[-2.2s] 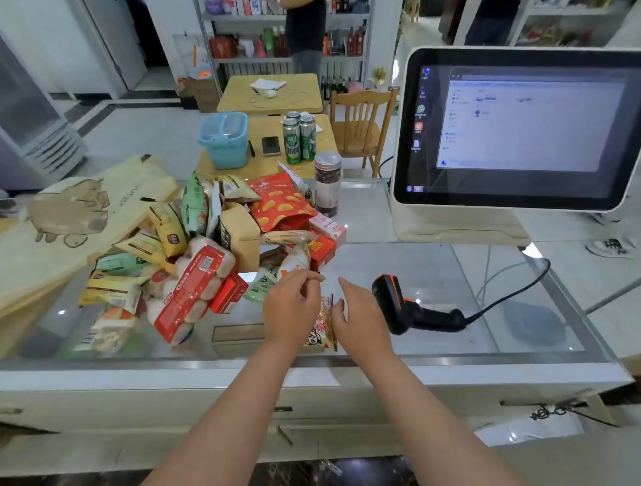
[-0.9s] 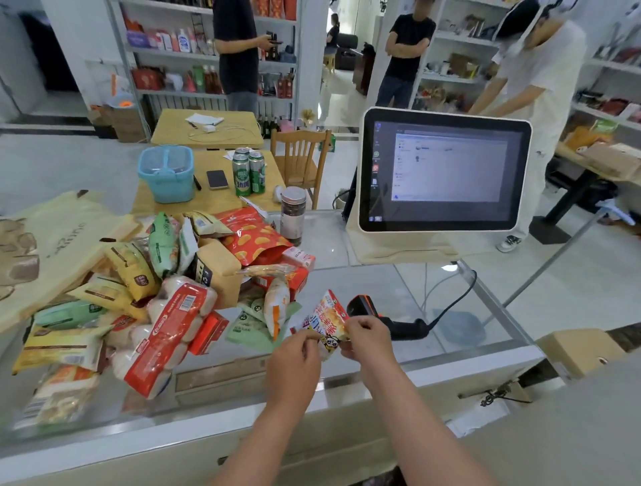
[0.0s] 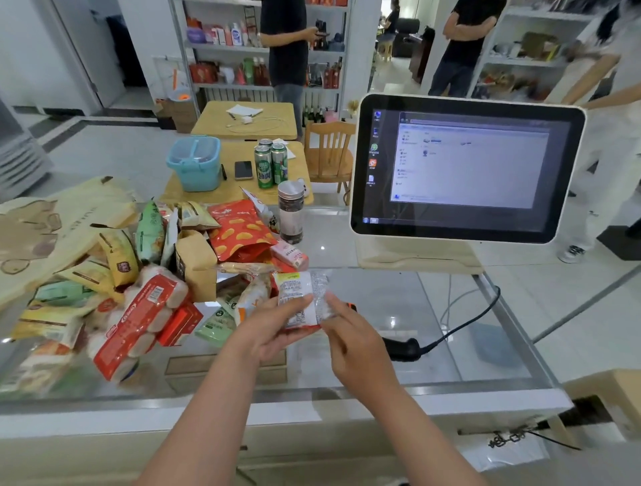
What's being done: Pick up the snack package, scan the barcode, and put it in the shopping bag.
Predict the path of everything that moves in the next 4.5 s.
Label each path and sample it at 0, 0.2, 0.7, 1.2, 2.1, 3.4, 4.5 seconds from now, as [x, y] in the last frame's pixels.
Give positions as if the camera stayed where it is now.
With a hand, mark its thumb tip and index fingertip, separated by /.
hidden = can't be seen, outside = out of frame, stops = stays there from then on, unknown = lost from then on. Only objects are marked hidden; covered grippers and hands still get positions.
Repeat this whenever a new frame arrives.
small red and white snack packet: [303, 298] [304, 288] [304, 287] [321, 286] [331, 294] [333, 273] [330, 268]
black handheld barcode scanner: [395, 348] [395, 348] [395, 348] [395, 348] [367, 343] [382, 325] [382, 316]
left hand: [313, 298]/[316, 293] [312, 289]/[307, 276] [294, 264]/[302, 259] [320, 269]/[320, 261] [334, 275]/[338, 270] [340, 259]/[329, 253] [338, 260]/[330, 252]
right hand: [332, 330]/[319, 322] [328, 311]/[340, 302] [297, 309]/[291, 309] [306, 305]/[298, 325] [346, 344]/[363, 318] [374, 347]/[378, 339] [370, 333]/[369, 324]

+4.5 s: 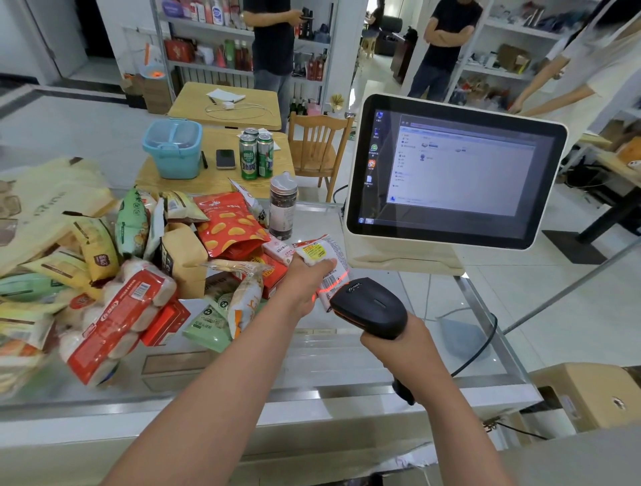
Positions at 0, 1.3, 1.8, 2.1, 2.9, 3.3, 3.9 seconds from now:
left hand: [334, 260]/[326, 251] [334, 260]/[325, 247] [334, 259]/[324, 247] [335, 260]/[325, 247] [334, 260]/[322, 248] [340, 269]/[331, 256] [332, 273]/[322, 251]

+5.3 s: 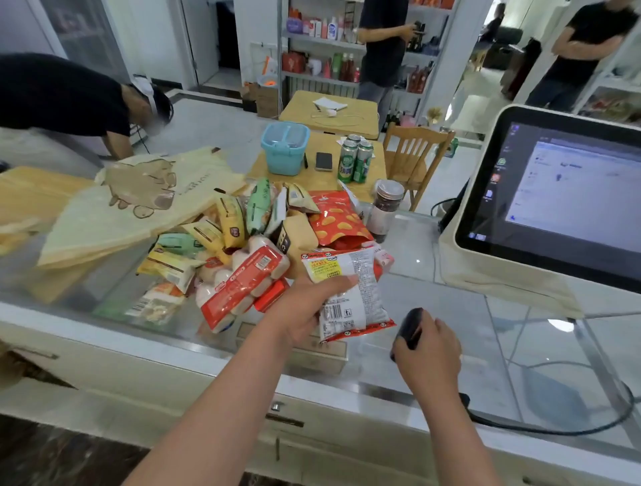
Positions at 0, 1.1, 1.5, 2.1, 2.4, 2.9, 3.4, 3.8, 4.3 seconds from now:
small red and white snack packet: [347, 293] [129, 275] [124, 241] [118, 174] hidden hidden hidden hidden hidden
pale yellow capybara shopping bag: [140, 200] [126, 192] [138, 179] [86, 141] [62, 150] [74, 177] [83, 130] [125, 168] [93, 186]
left hand: [355, 283]/[352, 270] [120, 244]/[118, 225] [86, 190]/[94, 188] [19, 103]/[41, 102] outside/[15, 113] outside outside outside/[8, 152] [104, 240]/[115, 201]
right hand: [400, 337]/[417, 316] [136, 273]/[133, 270] [131, 242]/[136, 238] [108, 167]/[143, 176] [69, 193]/[63, 195] [180, 160]/[197, 144] [208, 93]/[209, 96] [236, 141]/[235, 132] [218, 165]/[223, 151]

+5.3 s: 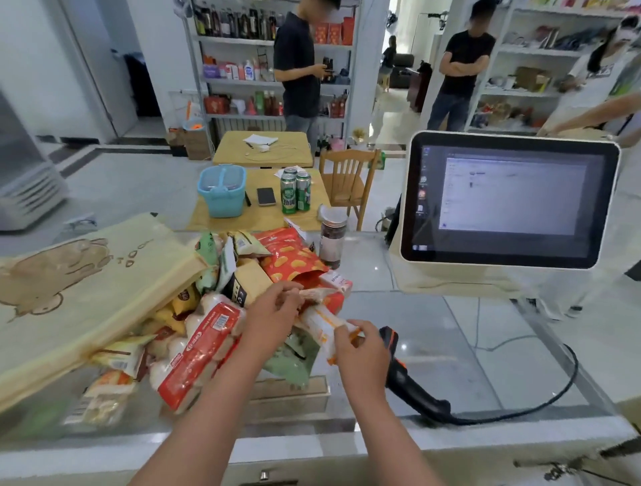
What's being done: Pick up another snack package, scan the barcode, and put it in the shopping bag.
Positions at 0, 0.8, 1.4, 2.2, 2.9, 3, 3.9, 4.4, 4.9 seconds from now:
black handheld barcode scanner: [403, 379] [403, 379] [403, 379] [403, 379] [389, 367] [388, 371] [446, 344] [444, 342] [441, 336]
long orange and white snack packet: [327, 329] [354, 319] [339, 361] [363, 312] [368, 306] [369, 307] [364, 285] [366, 281] [365, 277]
left hand: [296, 290]/[306, 290] [360, 281]/[361, 299] [374, 320]/[353, 346] [357, 283]/[305, 274] [393, 296]/[387, 295] [390, 294]/[386, 292] [399, 288]/[374, 275] [388, 283]/[371, 270] [385, 282]/[361, 262]
right hand: [341, 327]/[342, 321] [366, 343]/[370, 341] [373, 325]/[369, 339] [390, 332]/[382, 337] [395, 374]/[404, 353] [386, 386]/[395, 363] [447, 368]/[455, 370] [444, 363]/[453, 367] [441, 358]/[448, 361]

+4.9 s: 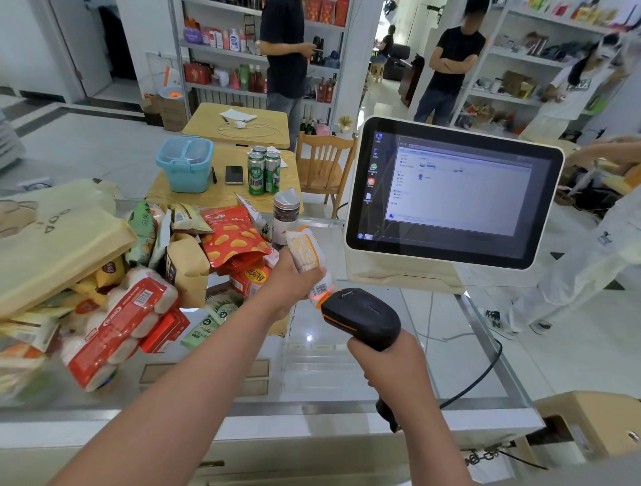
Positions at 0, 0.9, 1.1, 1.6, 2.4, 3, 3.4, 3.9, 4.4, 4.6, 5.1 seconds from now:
black handheld barcode scanner: [367, 325] [364, 322] [364, 321] [358, 322] [309, 334] [327, 345] stops
pale yellow capybara shopping bag: [50, 243] [50, 243] [50, 243] [50, 243] [50, 243] [50, 243] outside [2, 261] outside outside [6, 259]
long orange and white snack packet: [309, 263] [307, 258] [307, 259] [295, 258] [249, 273] [35, 255] outside outside outside outside hidden
left hand: [322, 267]/[303, 246] [321, 266]/[301, 242] [322, 267]/[301, 241] [312, 271]/[290, 243] [260, 284]/[245, 252] outside/[5, 232] outside/[3, 291] outside outside outside outside
right hand: [358, 346]/[365, 349] [355, 342]/[364, 349] [354, 342]/[363, 350] [345, 342]/[348, 336] [298, 354]/[311, 340] [11, 290]/[34, 260] outside outside outside outside outside

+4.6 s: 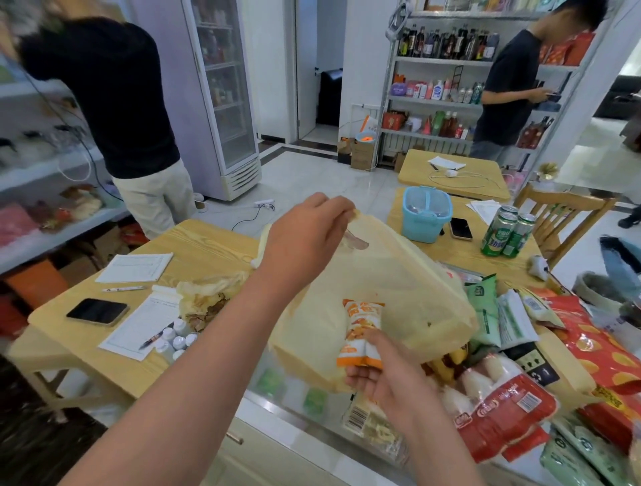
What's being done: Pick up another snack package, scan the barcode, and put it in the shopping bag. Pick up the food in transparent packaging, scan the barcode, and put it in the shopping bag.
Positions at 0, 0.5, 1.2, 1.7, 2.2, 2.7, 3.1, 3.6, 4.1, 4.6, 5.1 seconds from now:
pale yellow capybara shopping bag: [366, 296] [369, 304] [324, 300] stops
left hand: [347, 210]/[352, 208] [346, 223]/[350, 226] [542, 345]/[514, 365] outside/[629, 468] outside outside outside outside outside outside outside
right hand: [361, 334]/[352, 341] [317, 288]/[311, 286] [570, 402]/[555, 385] outside outside outside outside outside outside outside outside

